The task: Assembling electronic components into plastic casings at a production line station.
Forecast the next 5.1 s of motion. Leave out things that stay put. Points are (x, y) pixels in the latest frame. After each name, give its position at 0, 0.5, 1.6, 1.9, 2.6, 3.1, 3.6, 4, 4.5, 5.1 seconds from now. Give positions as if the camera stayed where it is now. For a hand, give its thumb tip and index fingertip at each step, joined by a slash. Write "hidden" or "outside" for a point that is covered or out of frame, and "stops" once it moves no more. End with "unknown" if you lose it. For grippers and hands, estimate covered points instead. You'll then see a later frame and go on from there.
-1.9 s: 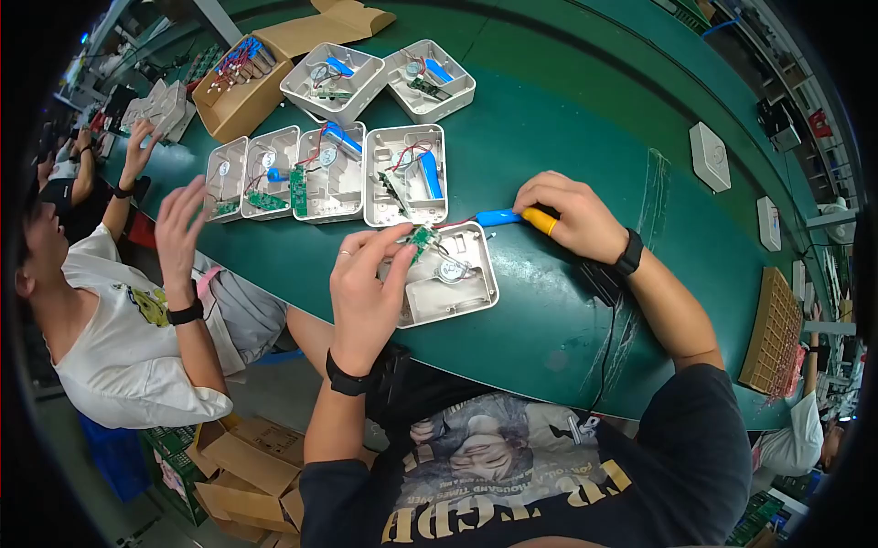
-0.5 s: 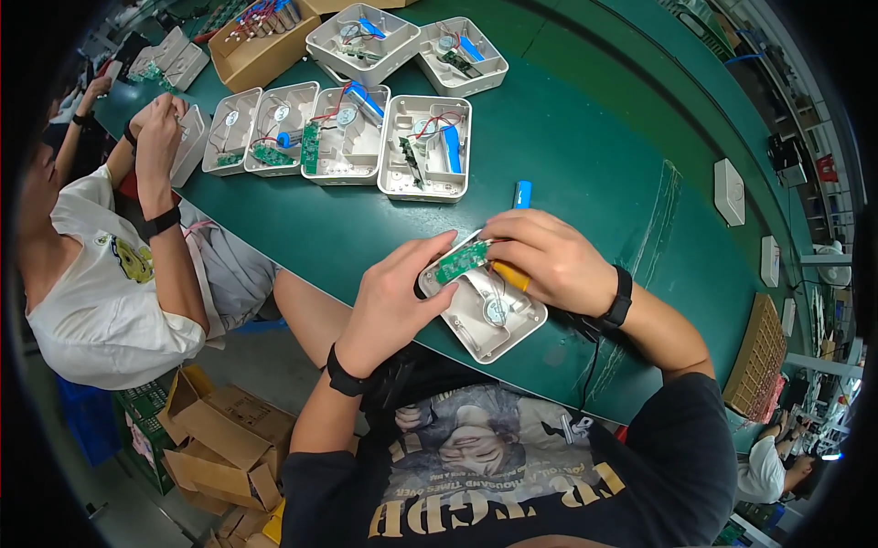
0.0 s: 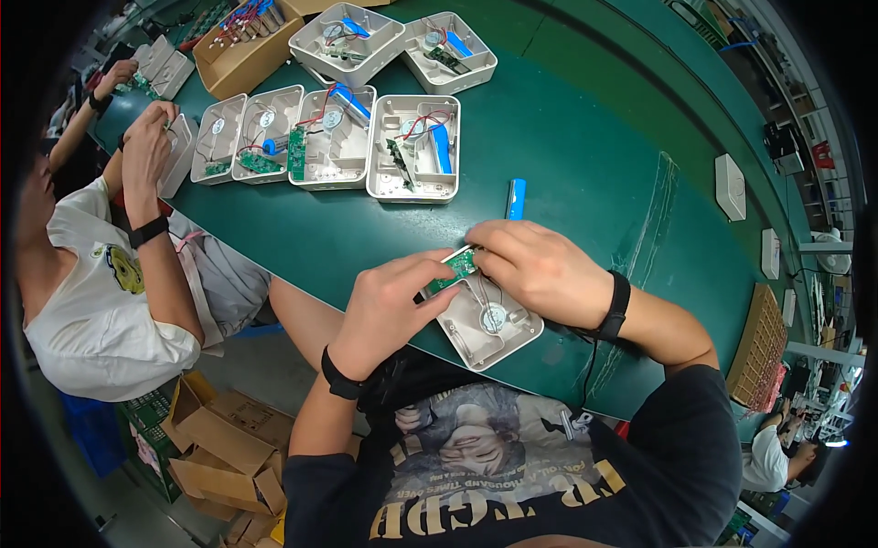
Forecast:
white plastic casing: (480, 311) (490, 314) (491, 310) (491, 316) (437, 313) (389, 341) (445, 390) (403, 398) (447, 374) (650, 146)
green circuit board: (454, 270) (451, 276) (451, 268) (434, 268) (427, 263) (414, 278) (416, 288) (414, 291) (426, 291) hidden
blue battery: (516, 199) (516, 199) (516, 199) (524, 219) (515, 230) (491, 258) (505, 269) (451, 306) (481, 315) (660, 157)
white plastic casing: (414, 148) (414, 148) (414, 148) (414, 148) (414, 148) (414, 148) (414, 148) (414, 148) (414, 148) (381, 170)
green circuit board: (399, 163) (399, 163) (399, 163) (399, 163) (399, 163) (399, 163) (399, 163) (399, 163) (399, 163) (362, 189)
blue battery: (442, 148) (442, 148) (442, 148) (442, 148) (442, 148) (442, 148) (442, 148) (442, 148) (442, 148) (407, 170)
left hand: (450, 291)/(446, 270) (451, 291)/(440, 277) (448, 292)/(441, 286) (430, 293)/(423, 290) (429, 291)/(420, 292) (420, 298)/(410, 302) (415, 314)/(406, 316) (415, 315)/(406, 317) (424, 312)/(418, 312) (402, 259)/(386, 227)
right hand: (496, 278)/(484, 259) (493, 279)/(481, 263) (495, 277)/(482, 266) (522, 250)/(507, 234) (467, 324)/(467, 281) (488, 314)/(479, 278) (507, 284)/(487, 258) (472, 301)/(451, 276) (508, 318)/(496, 284) (663, 166)/(653, 169)

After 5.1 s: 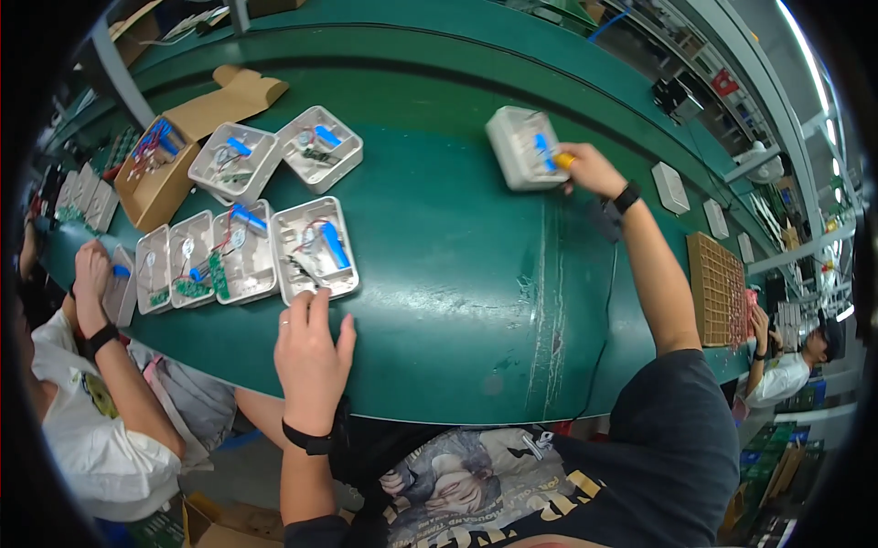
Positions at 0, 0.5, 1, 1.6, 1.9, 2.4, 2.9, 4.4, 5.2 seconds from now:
white plastic casing: (527, 148) (562, 136) (573, 148) stops
blue battery: (545, 152) (576, 138) (587, 147) stops
white plastic casing: (314, 251) (365, 312) (351, 320) (368, 328) (381, 317) (383, 319) (398, 327) (405, 357) (403, 364)
green circuit board: (303, 271) (341, 323) (347, 325) (354, 328) (353, 327) (344, 307) (366, 302) (369, 328) (369, 330)
blue battery: (335, 245) (384, 326) (373, 348) (390, 339) (399, 275) (409, 239) hidden (415, 253) (415, 253)
left hand: (346, 318)/(325, 295) (355, 358)/(332, 343) (344, 336)/(331, 323) (356, 336)/(346, 324) (355, 337)/(345, 324) (330, 316)/(322, 292) (354, 317)/(340, 292) (363, 347)/(355, 338) (361, 349)/(353, 344)
right hand: (556, 158)/(549, 166) (583, 139)/(575, 131) (381, 347)/(362, 328) (394, 352)/(381, 336) (383, 288)/(367, 279) (406, 230)/(396, 228) (393, 299)/(377, 293) (407, 327)/(392, 315) (398, 322)/(401, 315)

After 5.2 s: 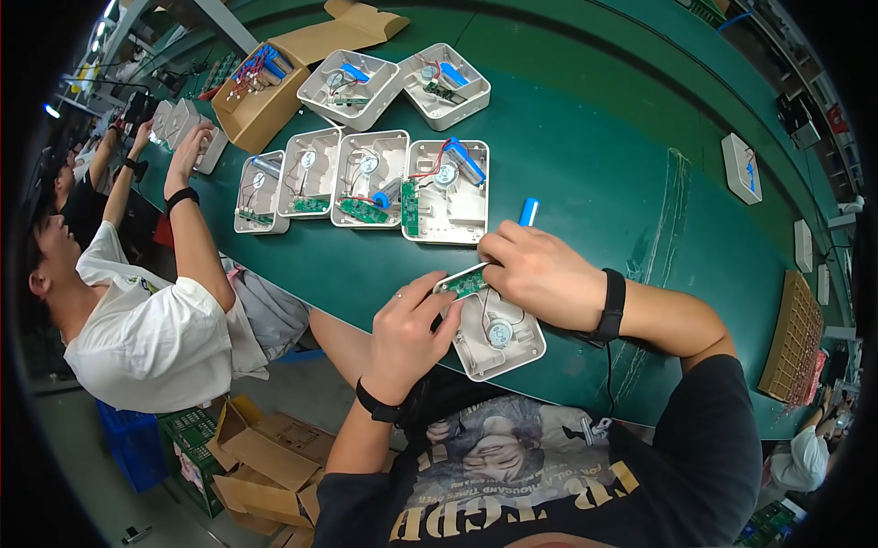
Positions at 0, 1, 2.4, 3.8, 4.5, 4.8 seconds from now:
white plastic casing: (491, 325) (495, 324) (489, 306) (489, 302) stops
green circuit board: (466, 284) (472, 283) (465, 274) (450, 276) (459, 275) (459, 274)
blue battery: (528, 214) (528, 214) (528, 214) (522, 251) (506, 271) (519, 285)
right hand: (502, 286)/(507, 280) (503, 280)/(500, 274) (499, 292)/(483, 283) (535, 266)/(513, 241) (508, 283)/(500, 270) (497, 270)/(487, 259)

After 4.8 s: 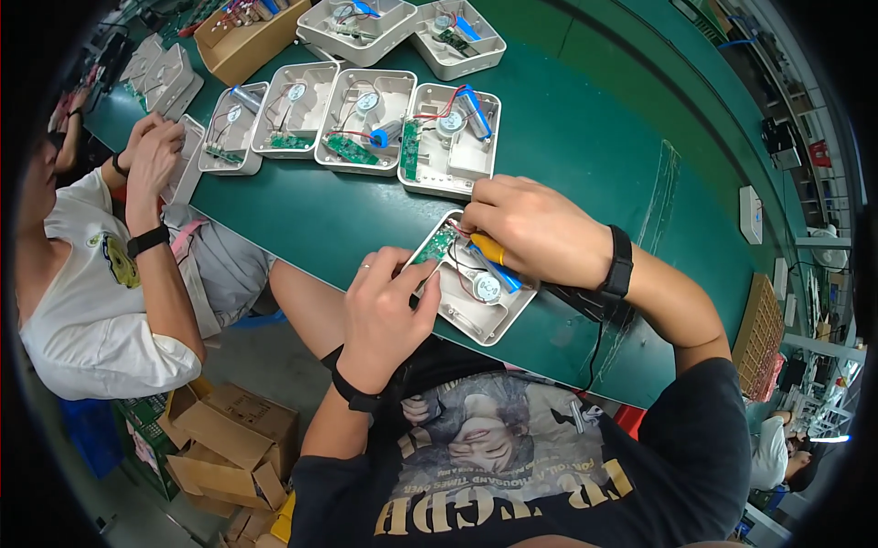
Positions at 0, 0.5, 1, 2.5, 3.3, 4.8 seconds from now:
white plastic casing: (473, 279) (468, 279) (480, 281) (517, 291) (683, 127) (709, 136)
green circuit board: (436, 247) (435, 251) (434, 252) (469, 276) hidden hidden
blue battery: (495, 267) (492, 257) (498, 266) (535, 270) hidden (721, 145)
white plastic casing: (450, 140) (450, 140) (450, 140) (450, 142) (475, 246) (459, 243)
green circuit board: (409, 149) (409, 149) (409, 149) (409, 146) (437, 218) (457, 186)
blue battery: (475, 111) (475, 111) (475, 111) (467, 118) (504, 258) (496, 170)
left hand: (430, 279)/(428, 265) (434, 280)/(431, 267) (432, 280)/(429, 267) (445, 212)/(432, 200) (418, 253)/(402, 238) (426, 278)/(391, 234)
right hand: (480, 245)/(471, 232) (492, 272)/(475, 247) (520, 292)/(502, 265) (547, 270)/(539, 257) (687, 146)/(685, 134) (490, 211)/(480, 197)

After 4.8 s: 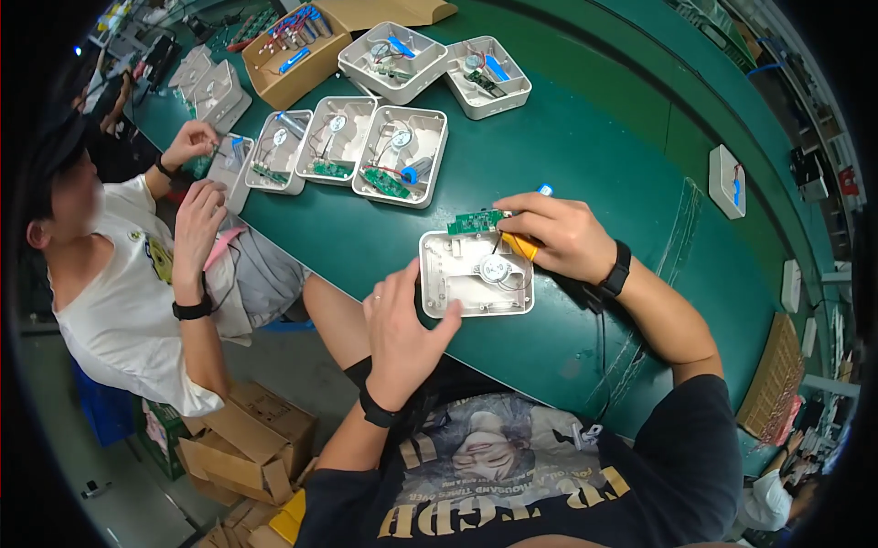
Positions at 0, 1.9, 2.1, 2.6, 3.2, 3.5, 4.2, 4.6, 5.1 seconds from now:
white plastic casing: (476, 273) (403, 288) (400, 293) (394, 296) (388, 291) (384, 288) (392, 291) (387, 289) (396, 289)
green circuit board: (477, 222) (406, 252) (412, 259) (401, 269) stops
blue battery: (545, 192) (545, 192) (545, 192) (545, 192) (545, 192) (545, 192) (495, 238) (463, 278) (456, 282)
left hand: (445, 301)/(417, 259) (392, 274)/(393, 261) (395, 280)/(397, 268) (390, 294)/(388, 286) stops
right hand: (509, 245)/(499, 232) (443, 260)/(434, 248) (446, 261)/(445, 255) (455, 289)/(444, 271) (439, 298)/(430, 286) (455, 310)/(437, 294) (466, 257)/(457, 233) (445, 285)/(437, 258) (452, 282)/(435, 255)

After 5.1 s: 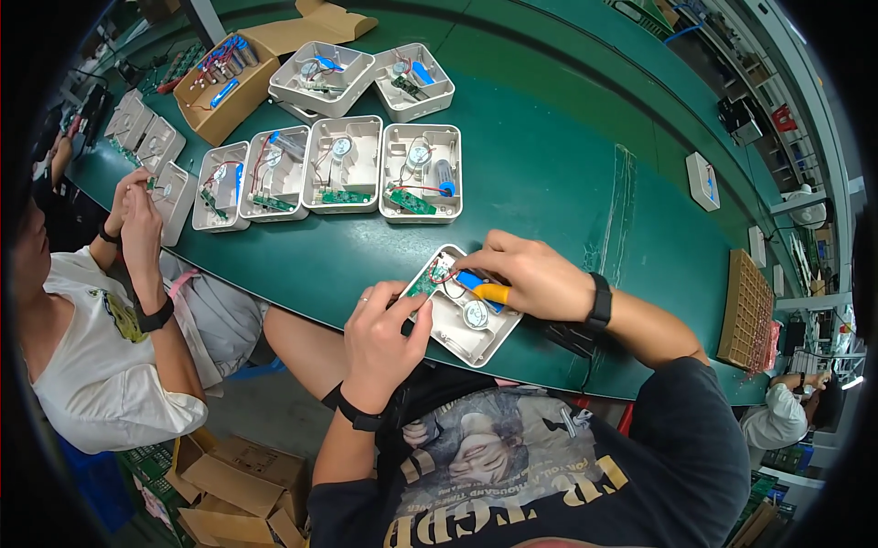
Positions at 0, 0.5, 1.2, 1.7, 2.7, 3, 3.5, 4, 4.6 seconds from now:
white plastic casing: (475, 304) (481, 303) (599, 123) (619, 112) (645, 120) stops
green circuit board: (423, 283) (419, 283) (589, 96) hidden hidden hidden hidden hidden hidden
blue battery: (477, 288) (481, 288) (616, 129) (633, 120) (657, 128) stops
white plastic casing: (421, 173) (421, 173) (422, 167) (425, 208) (416, 253) (419, 251) (439, 248) (426, 257) (442, 278)
green circuit board: (412, 203) (412, 203) (412, 196) (407, 237) (392, 256) (389, 245) (432, 230) (417, 233) (420, 215)
blue and grey battery: (446, 178) (446, 178) (451, 172) (455, 205) (452, 258) (474, 213) (471, 187) (435, 174) (435, 174)
right hand: (483, 289)/(462, 266) (486, 293)/(470, 261) (617, 135)/(608, 128) (639, 121)/(635, 121) (449, 281)/(441, 261) (463, 243)/(456, 229) (458, 221)/(439, 209) (459, 238)/(444, 226) (454, 219)/(451, 205)

